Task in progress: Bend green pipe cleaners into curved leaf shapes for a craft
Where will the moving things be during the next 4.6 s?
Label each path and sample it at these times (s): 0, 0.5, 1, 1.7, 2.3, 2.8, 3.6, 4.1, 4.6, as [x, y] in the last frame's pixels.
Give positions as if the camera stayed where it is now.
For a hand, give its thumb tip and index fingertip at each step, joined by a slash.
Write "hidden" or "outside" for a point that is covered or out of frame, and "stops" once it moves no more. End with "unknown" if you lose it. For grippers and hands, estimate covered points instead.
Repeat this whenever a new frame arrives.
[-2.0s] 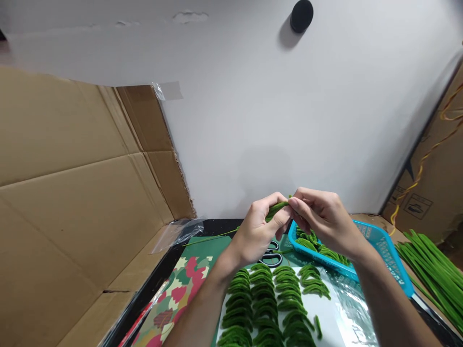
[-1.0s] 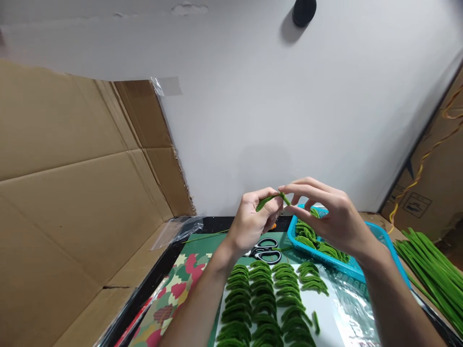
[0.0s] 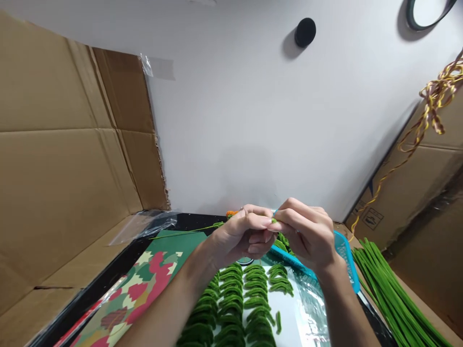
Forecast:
green pipe cleaner leaf: [271, 221] [259, 216] [258, 216] [256, 216] [248, 212] [245, 213] stops
left hand: [274, 226]/[260, 238] [283, 219]/[275, 235] [275, 224]/[275, 232] [277, 216]/[275, 229] [269, 212]/[262, 230] [266, 219]/[265, 229] [264, 216]/[257, 231] [262, 205]/[260, 221] [266, 211]/[256, 230]
right hand: [275, 221]/[273, 231] [275, 219]/[289, 235] [272, 209]/[289, 232] [276, 212]/[279, 226] [271, 214]/[266, 213] [270, 205]/[289, 229] [270, 218]/[264, 221] [270, 199]/[269, 206] [274, 210]/[267, 209]

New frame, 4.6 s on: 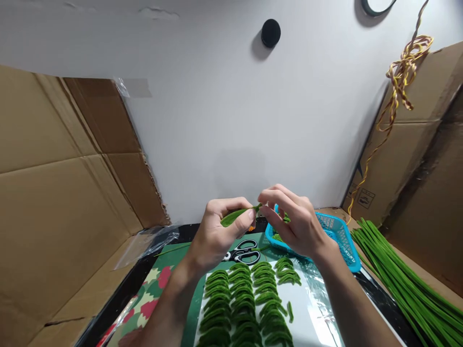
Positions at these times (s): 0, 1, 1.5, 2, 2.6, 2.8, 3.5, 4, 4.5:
green pipe cleaner leaf: [237, 216] [263, 215] [254, 216] [275, 203] [270, 202] [277, 197] [270, 195] [270, 194] [273, 198]
left hand: [258, 211]/[252, 230] [265, 203]/[264, 226] [276, 210]/[272, 218] [279, 211]/[280, 214] [280, 211]/[277, 210] [278, 208]/[277, 216] [272, 204]/[263, 223] [268, 202]/[264, 224] [275, 209]/[269, 232]
right hand: [265, 209]/[259, 209] [271, 212]/[276, 222] [272, 209]/[281, 224] [283, 197]/[284, 206] [270, 197]/[263, 202] [276, 190]/[274, 192] [271, 187]/[267, 185] [274, 183]/[265, 178] [273, 189]/[265, 185]

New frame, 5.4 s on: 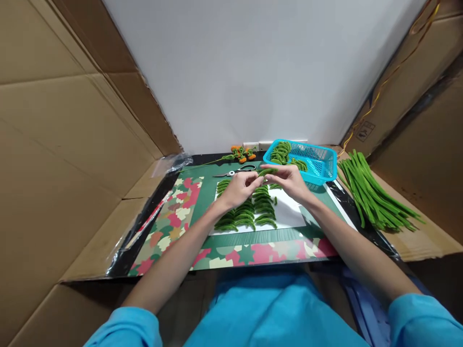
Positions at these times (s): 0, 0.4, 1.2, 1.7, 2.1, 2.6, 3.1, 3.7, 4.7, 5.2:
green pipe cleaner leaf: [265, 173] [256, 182] [255, 182] [260, 178] [259, 179] [255, 178] [255, 178] [259, 183] [278, 174] [254, 189]
left hand: [268, 181]/[258, 190] [257, 185]/[248, 198] [257, 188]/[249, 199] [249, 178]/[253, 183] [256, 185]/[256, 184] [249, 181]/[250, 184] [250, 182]/[251, 182] [254, 185]/[256, 185] [211, 172]/[217, 169] [236, 191]/[238, 189]
right hand: [265, 178]/[260, 167] [260, 181]/[254, 180] [260, 181]/[259, 182] [271, 176]/[271, 175] [269, 179]/[270, 177] [265, 185]/[262, 175] [266, 183]/[261, 178] [268, 183]/[266, 183] [286, 173]/[283, 172] [264, 194]/[257, 190]

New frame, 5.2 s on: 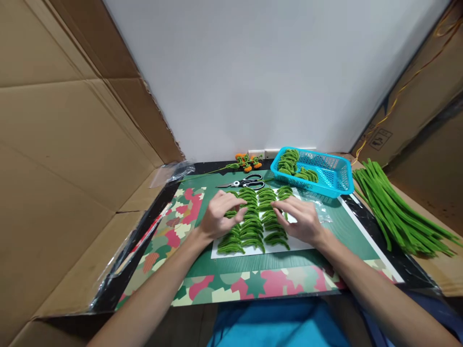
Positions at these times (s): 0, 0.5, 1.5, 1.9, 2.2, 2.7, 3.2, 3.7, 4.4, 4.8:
green pipe cleaner leaf: [266, 205] [263, 215] [247, 200] [255, 218] [253, 217] [254, 227] stops
short green pipe cleaner piece: hidden hidden [287, 210] [265, 217] [265, 215] [265, 225] stops
left hand: [246, 208]/[248, 206] [259, 218]/[266, 214] [244, 203]/[255, 198] [259, 221]/[264, 221] [261, 219]/[261, 224] [264, 228]/[261, 236] [264, 226]/[260, 236] stops
right hand: [278, 211]/[271, 207] [274, 227]/[262, 223] [290, 210]/[288, 212] [270, 220]/[266, 220] [268, 218]/[266, 217] [265, 226]/[269, 236] [267, 222]/[269, 232] [267, 223]/[267, 228] stops

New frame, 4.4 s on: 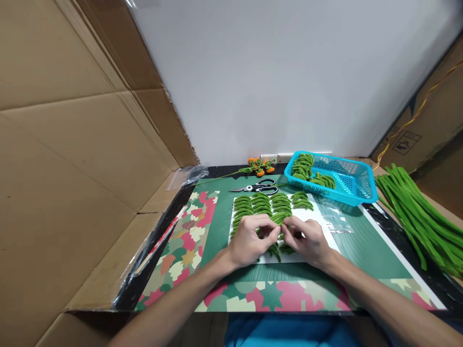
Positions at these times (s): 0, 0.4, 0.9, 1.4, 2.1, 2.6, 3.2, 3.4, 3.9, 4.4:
green pipe cleaner leaf: [271, 229] [269, 231] [269, 224] [268, 217] [267, 215] [275, 211] [274, 219] [274, 220] [272, 217] [272, 216]
short green pipe cleaner piece: [281, 227] [279, 229] [278, 223] [277, 215] [276, 212] hidden hidden hidden hidden hidden
left hand: [279, 229]/[279, 238] [278, 231]/[277, 239] [277, 224]/[278, 231] [273, 219]/[272, 225] [273, 215]/[272, 220] [273, 217]/[261, 228] [276, 224]/[268, 219] [278, 223]/[277, 216] [276, 220]/[277, 215] [275, 219]/[279, 214]
right hand: [283, 226]/[283, 232] [282, 227]/[282, 233] [282, 225]/[282, 227] [282, 220]/[279, 222] [282, 218]/[278, 220] [285, 218]/[282, 219] [287, 222]/[284, 226] [286, 223]/[283, 226] [285, 223]/[284, 222] [286, 221]/[283, 220]

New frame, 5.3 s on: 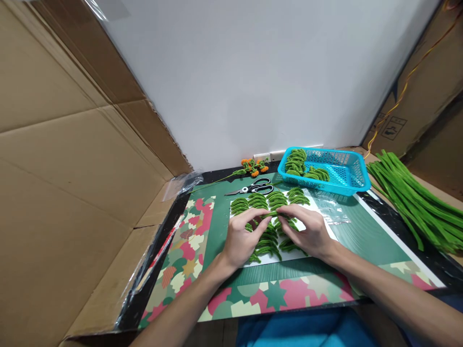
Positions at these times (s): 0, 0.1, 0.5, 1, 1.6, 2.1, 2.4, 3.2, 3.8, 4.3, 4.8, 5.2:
green pipe cleaner leaf: [269, 215] [270, 216] [270, 216] [273, 213] [302, 203] [299, 202] stops
left hand: [270, 219]/[271, 215] [271, 220]/[273, 215] [271, 220]/[274, 217] [269, 219]/[273, 212] [243, 200]/[249, 199] [240, 199]/[246, 197] [241, 199]/[248, 199] [243, 199]/[248, 198] [232, 193]/[236, 192] [223, 196]/[231, 192] [229, 196]/[229, 194] [231, 191]/[230, 194]
right hand: [282, 218]/[276, 213] [281, 219]/[275, 214] [281, 219]/[273, 216] [282, 215]/[275, 213] [308, 204]/[306, 206] [303, 204]/[302, 205] [303, 205]/[301, 207] [302, 204]/[298, 204] [301, 204]/[297, 202] [302, 207]/[300, 211] [297, 209]/[296, 214] [295, 199]/[294, 203]

